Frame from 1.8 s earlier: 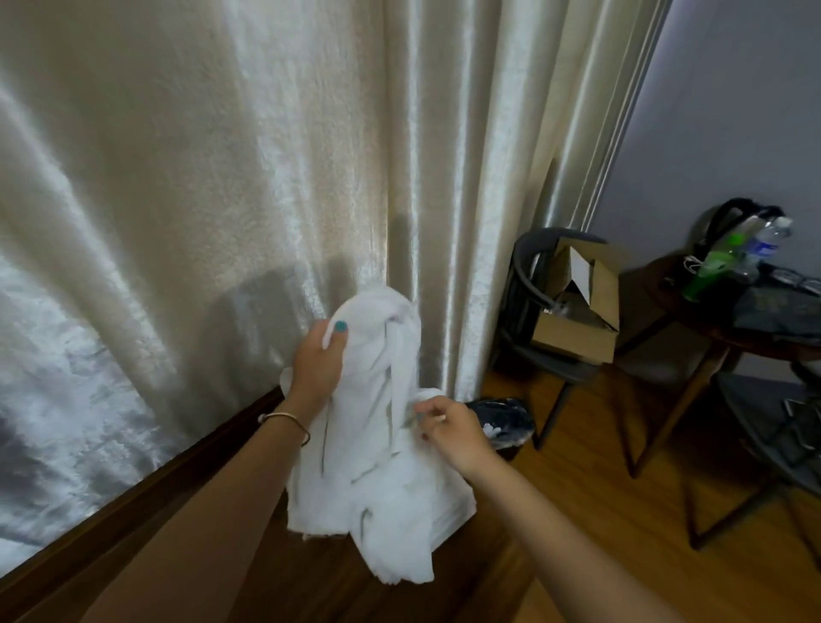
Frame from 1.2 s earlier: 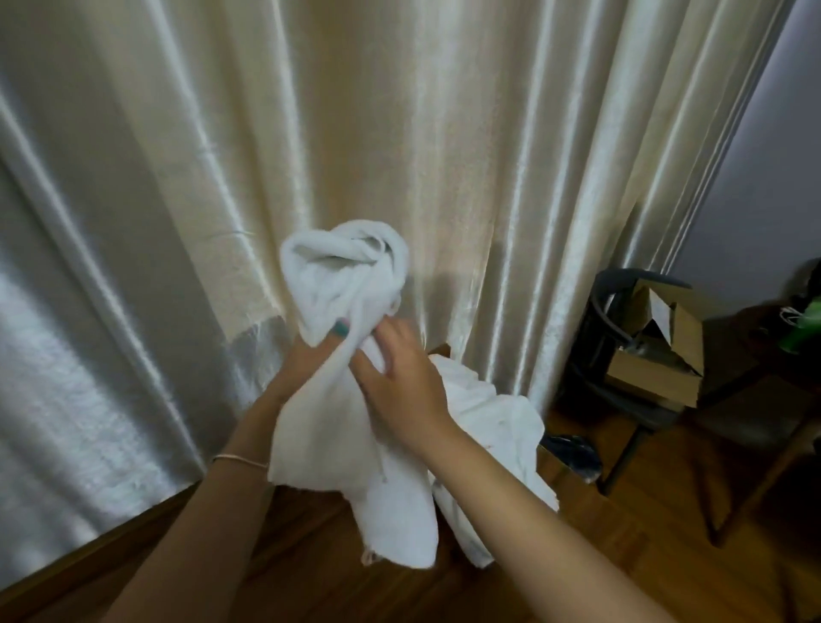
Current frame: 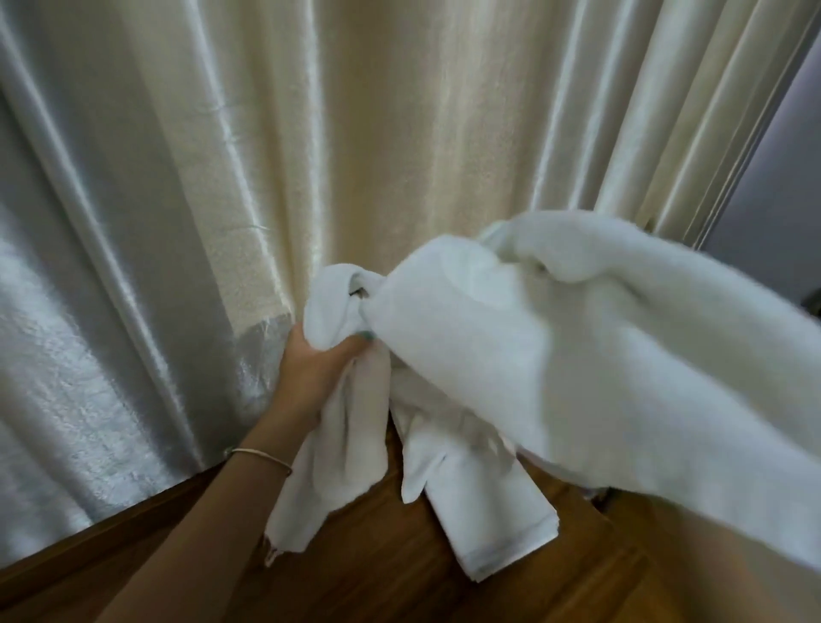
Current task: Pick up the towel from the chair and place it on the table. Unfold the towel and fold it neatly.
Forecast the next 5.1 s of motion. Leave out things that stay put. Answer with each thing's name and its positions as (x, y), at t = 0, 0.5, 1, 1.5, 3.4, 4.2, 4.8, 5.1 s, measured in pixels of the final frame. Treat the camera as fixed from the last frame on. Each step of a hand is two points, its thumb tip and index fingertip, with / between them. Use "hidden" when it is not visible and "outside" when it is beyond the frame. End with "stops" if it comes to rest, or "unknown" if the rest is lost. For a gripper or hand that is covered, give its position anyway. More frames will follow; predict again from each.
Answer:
white towel with hanging loop: (336, 417) (368, 435) (398, 451) (313, 491) outside outside stops
white towel with ribbed hem: hidden (417, 432) (379, 358) (361, 436) outside outside stops
plain white towel: (436, 424) (436, 424) (436, 424) (440, 395) outside outside outside outside

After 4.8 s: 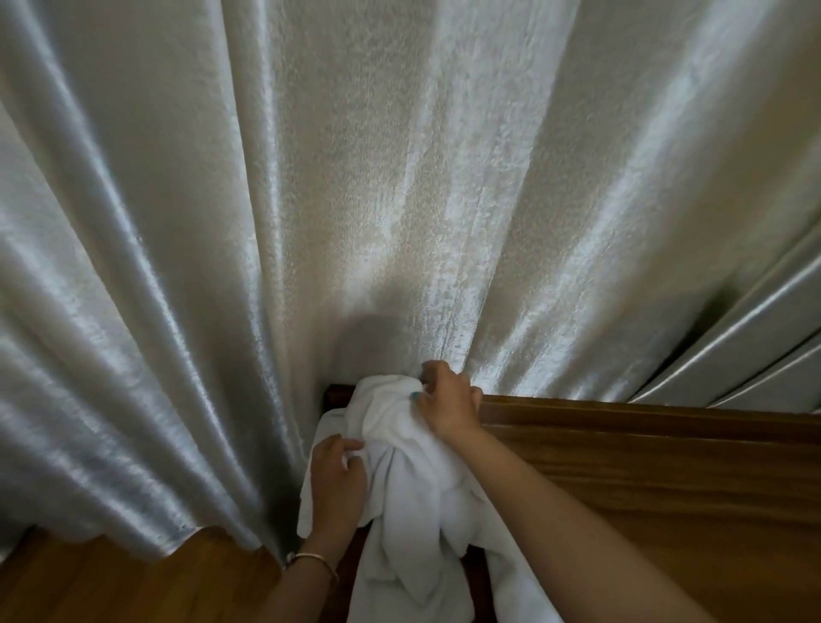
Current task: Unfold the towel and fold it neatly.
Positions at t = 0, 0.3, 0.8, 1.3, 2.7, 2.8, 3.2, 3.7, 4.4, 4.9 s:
plain white towel: (408, 469) (410, 472) (438, 447) (579, 470) outside outside outside outside (716, 514) (705, 528)
left hand: (353, 458)/(366, 448) (351, 435)/(355, 432) (371, 375)/(388, 389) (536, 373)/(538, 338) outside outside outside (701, 446)/(723, 517) (545, 425)/(524, 428) (515, 415)/(511, 435)
right hand: (422, 390)/(422, 372) (408, 431)/(418, 420) (437, 379)/(428, 366) (579, 387)/(565, 275) outside outside outside outside outside outside

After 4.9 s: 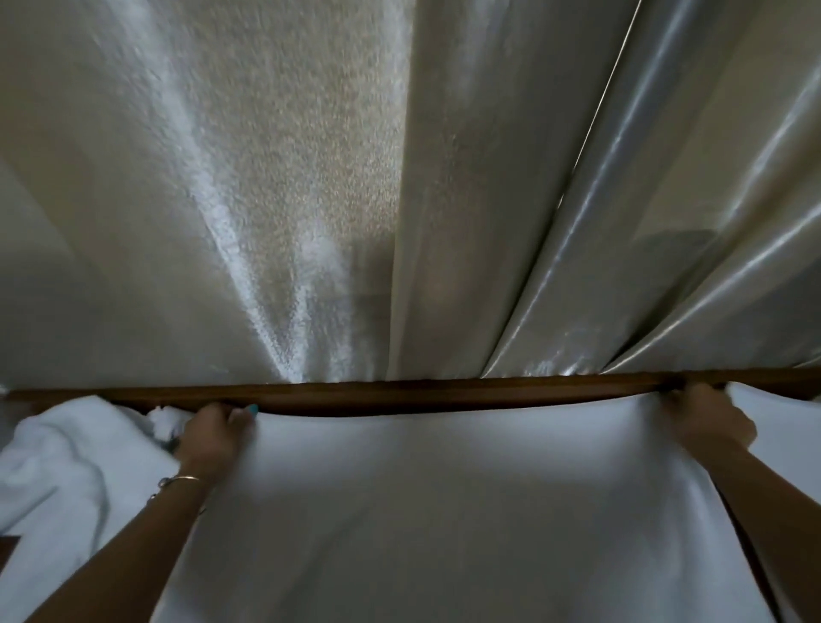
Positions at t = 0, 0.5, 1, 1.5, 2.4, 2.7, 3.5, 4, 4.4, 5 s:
plain white towel: (455, 520) (466, 552) (460, 620) outside (470, 579) (495, 595) (445, 524) (515, 619) outside outside
left hand: (246, 408)/(241, 433) (311, 417)/(324, 420) (420, 440)/(422, 421) (420, 453)/(425, 426) (423, 457)/(431, 444) (437, 463)/(448, 453) (275, 383)/(288, 357) (209, 486)/(225, 446) outside unknown
right hand: (667, 395)/(684, 401) (590, 380)/(595, 397) (432, 442)/(428, 426) (430, 466)/(435, 450) (487, 403)/(464, 405) (477, 416)/(491, 460) (619, 440)/(592, 392) (819, 447)/(792, 427) outside outside

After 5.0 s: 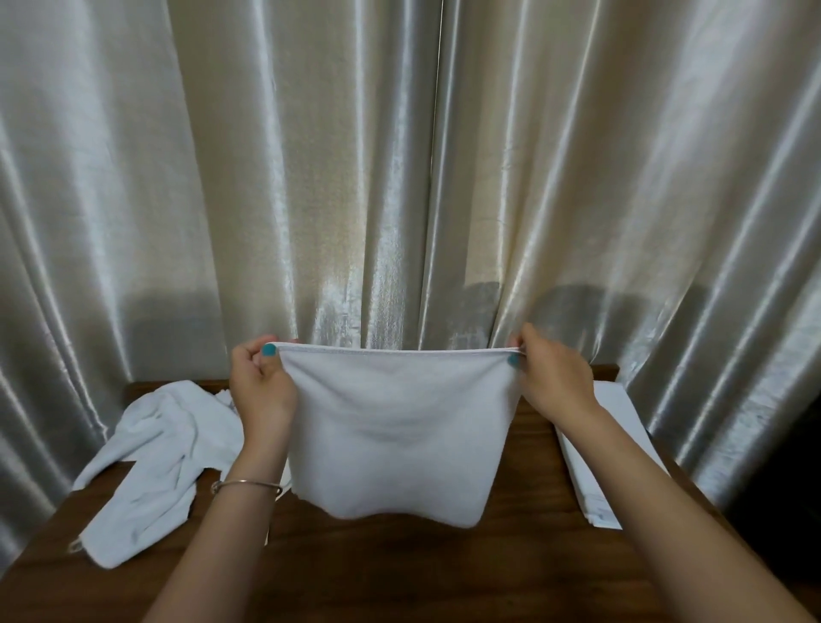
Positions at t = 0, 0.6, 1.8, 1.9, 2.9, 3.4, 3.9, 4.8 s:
plain white towel: (400, 430) (408, 449) (399, 446) (399, 449) (402, 460) (401, 464) (399, 456) (393, 415)
left hand: (261, 354)/(267, 338) (253, 355)/(258, 346) (388, 441)/(389, 444) (391, 455)/(385, 440) (348, 511)/(339, 491) (336, 528)/(319, 535) (319, 501)/(313, 504) (333, 413)/(337, 418)
right hand: (528, 363)/(519, 354) (528, 335)/(527, 340) (399, 453)/(402, 438) (414, 449)/(418, 432) (469, 498)/(477, 470) (483, 509)/(511, 500) (488, 502)/(492, 496) (472, 409)/(473, 416)

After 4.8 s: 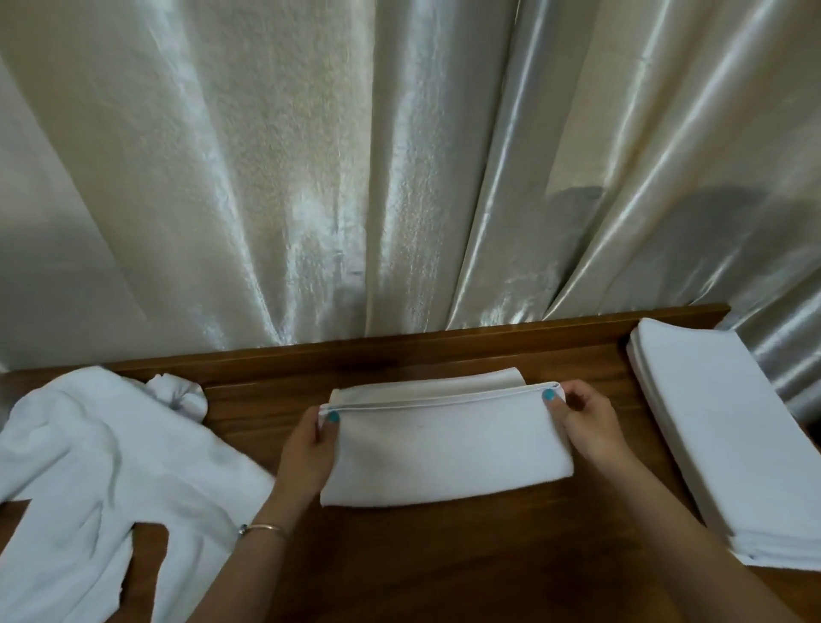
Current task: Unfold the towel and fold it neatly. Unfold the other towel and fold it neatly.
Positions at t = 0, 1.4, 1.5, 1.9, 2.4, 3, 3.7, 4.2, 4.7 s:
white towel with ribbed hem: (160, 456) (160, 456) (160, 456) (160, 456) (160, 456) (160, 456) (130, 463) (110, 473) (95, 489)
plain white towel: (443, 439) (434, 441) (432, 440) (434, 443) (428, 421) (424, 410) (473, 395) stops
left hand: (334, 415)/(341, 420) (397, 407)/(368, 374) (400, 408)/(369, 375) (399, 415)/(346, 392) (398, 396)/(339, 372) (370, 415)/(345, 385) (92, 501)/(87, 459) (64, 506)/(84, 517) (18, 366)/(64, 364)
right hand: (547, 394)/(548, 403) (483, 396)/(492, 362) (482, 394)/(497, 362) (476, 414)/(501, 383) (468, 392)/(492, 357) (466, 394)/(490, 359) (104, 452)/(125, 422) (134, 427)/(132, 435) (39, 351)/(44, 354)

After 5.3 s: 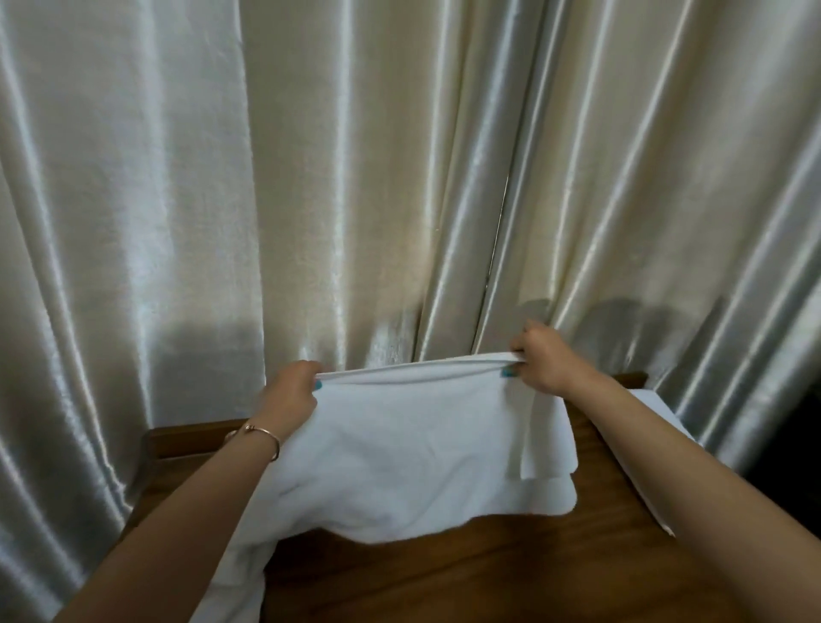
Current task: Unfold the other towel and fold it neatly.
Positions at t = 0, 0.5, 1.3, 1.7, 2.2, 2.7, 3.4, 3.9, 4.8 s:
white towel with ribbed hem: (410, 450) (430, 440) (431, 443) (444, 469) (467, 436) (475, 422) (472, 436) (467, 447) (451, 453)
left hand: (306, 389)/(320, 384) (297, 381)/(281, 394) (299, 382)/(279, 388) (377, 340)/(371, 350) (451, 343)/(443, 339) (457, 312)/(461, 311) (471, 320)/(484, 314) (462, 340)/(487, 324) (437, 319)/(434, 352)
right hand: (508, 372)/(516, 370) (605, 374)/(598, 375) (585, 372)/(595, 378) (556, 361)/(555, 375) (492, 336)/(496, 327) (471, 332)/(491, 330) (472, 319)/(473, 313) (467, 325)/(472, 318) (445, 330)/(445, 317)

